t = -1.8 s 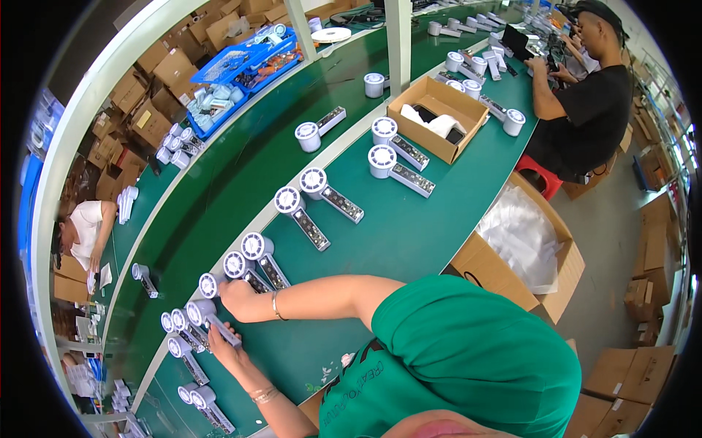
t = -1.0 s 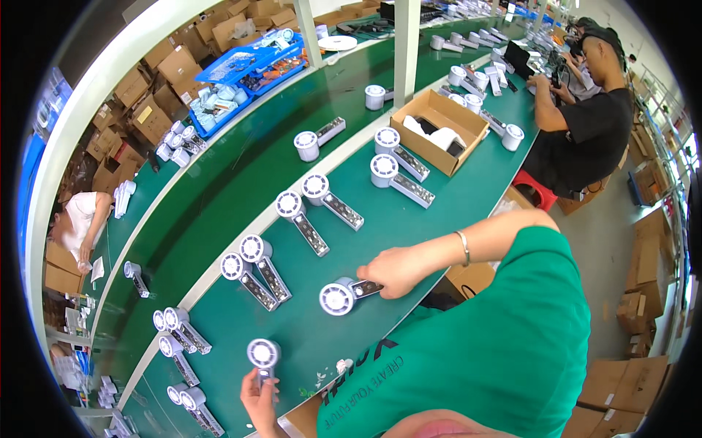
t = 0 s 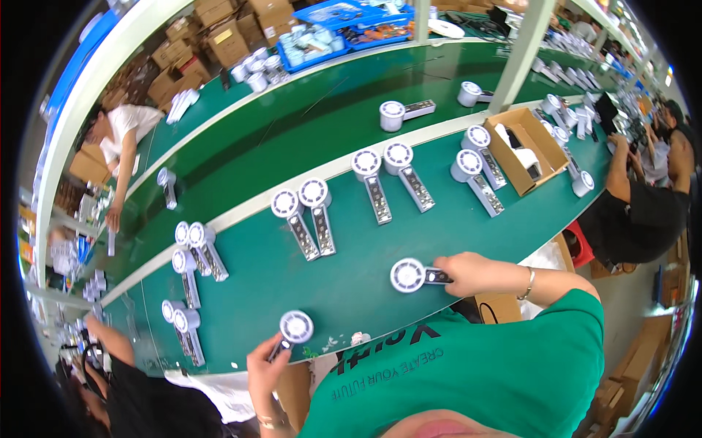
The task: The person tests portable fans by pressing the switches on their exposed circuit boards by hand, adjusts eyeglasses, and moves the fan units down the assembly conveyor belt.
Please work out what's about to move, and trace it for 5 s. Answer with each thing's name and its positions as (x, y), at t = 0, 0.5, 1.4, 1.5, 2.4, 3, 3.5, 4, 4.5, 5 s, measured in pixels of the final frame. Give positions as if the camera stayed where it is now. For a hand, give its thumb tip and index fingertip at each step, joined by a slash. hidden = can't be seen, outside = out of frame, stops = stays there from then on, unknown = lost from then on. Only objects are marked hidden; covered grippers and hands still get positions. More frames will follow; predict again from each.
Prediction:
white handheld fan: (291, 333) (222, 361) (190, 348) (234, 321) (156, 321) (206, 214) (201, 175) (192, 178) (199, 170) (199, 170)
white handheld fan: (418, 276) (512, 262) (509, 169) (468, 231) (430, 112) (272, 146) (242, 152) (226, 149) stops
left hand: (285, 357)/(278, 339) (236, 389)/(217, 366) (223, 378)/(199, 375) (239, 344)/(220, 341) (191, 352)/(174, 323) (205, 227)/(210, 216) (207, 183)/(205, 186) (204, 172)/(198, 188) (269, 129)/(254, 127) (275, 129)/(257, 132)
right hand: (450, 288)/(442, 273) (475, 286)/(468, 260) (478, 258)/(474, 231) (437, 257)/(424, 229) (423, 162)/(421, 147) (309, 139)/(302, 145) (240, 171)/(248, 173) (244, 155)/(255, 154) (302, 120)/(296, 113) (325, 106)/(323, 101)

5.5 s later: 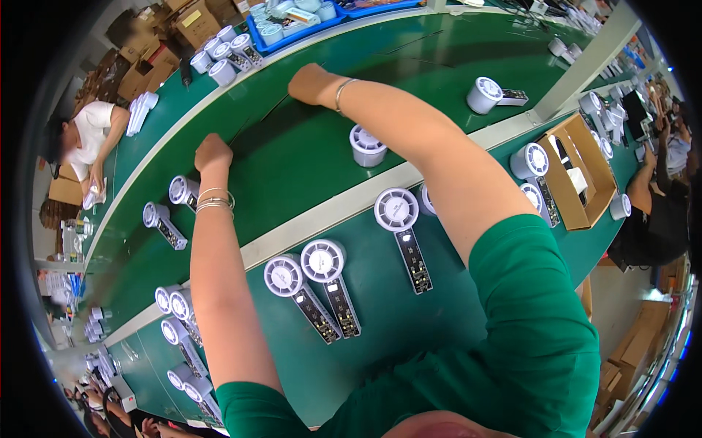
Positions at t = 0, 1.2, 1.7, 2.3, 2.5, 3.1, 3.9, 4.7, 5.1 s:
thin black strip: (228, 140) (228, 140) (230, 149) (232, 160) (231, 150) hidden hidden (250, 122) (286, 82)
thin black strip: (283, 100) (367, 61) (362, 59) (355, 61) (354, 63) (313, 77) hidden (301, 89) (302, 66)
left hand: (218, 146)/(217, 143) (221, 148)/(225, 143) (217, 144)/(221, 140) (230, 151)/(229, 147) (230, 151)/(229, 149) (285, 102)/(285, 98) (288, 112)/(284, 109) (270, 109)/(267, 108) (248, 103)/(239, 96)
right hand: (302, 90)/(303, 90) (377, 59)/(377, 55) (394, 50)/(393, 48) (395, 50)/(389, 48) (391, 49)/(386, 50) (339, 70)/(336, 67) (302, 111)/(301, 110) (289, 107)/(282, 107) (285, 92)/(297, 81)

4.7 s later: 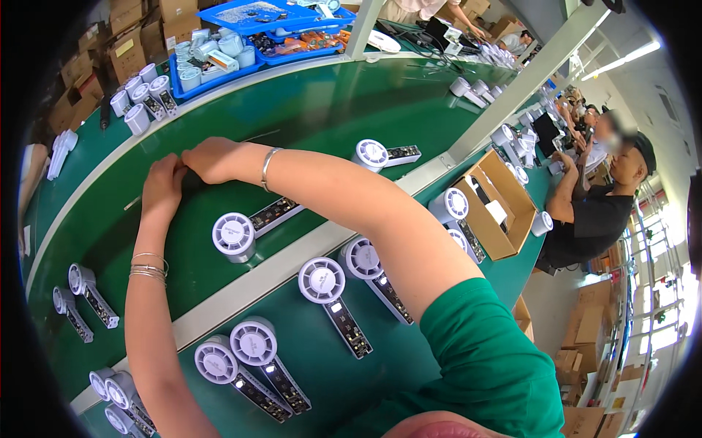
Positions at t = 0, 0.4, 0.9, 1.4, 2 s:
thin black strip: (159, 184) (196, 138) (271, 49) (270, 40) (264, 72)
thin black strip: (214, 151) (213, 123) (271, 49) (270, 40) (264, 72)
left hand: (180, 167)/(177, 166) (158, 160)/(150, 150) (178, 176)/(161, 159) (170, 184)/(156, 173) (163, 189)/(152, 178)
right hand: (199, 166)/(192, 165) (195, 149)/(208, 136) (263, 60)/(270, 77) (266, 61)/(268, 74) (283, 85)/(305, 92)

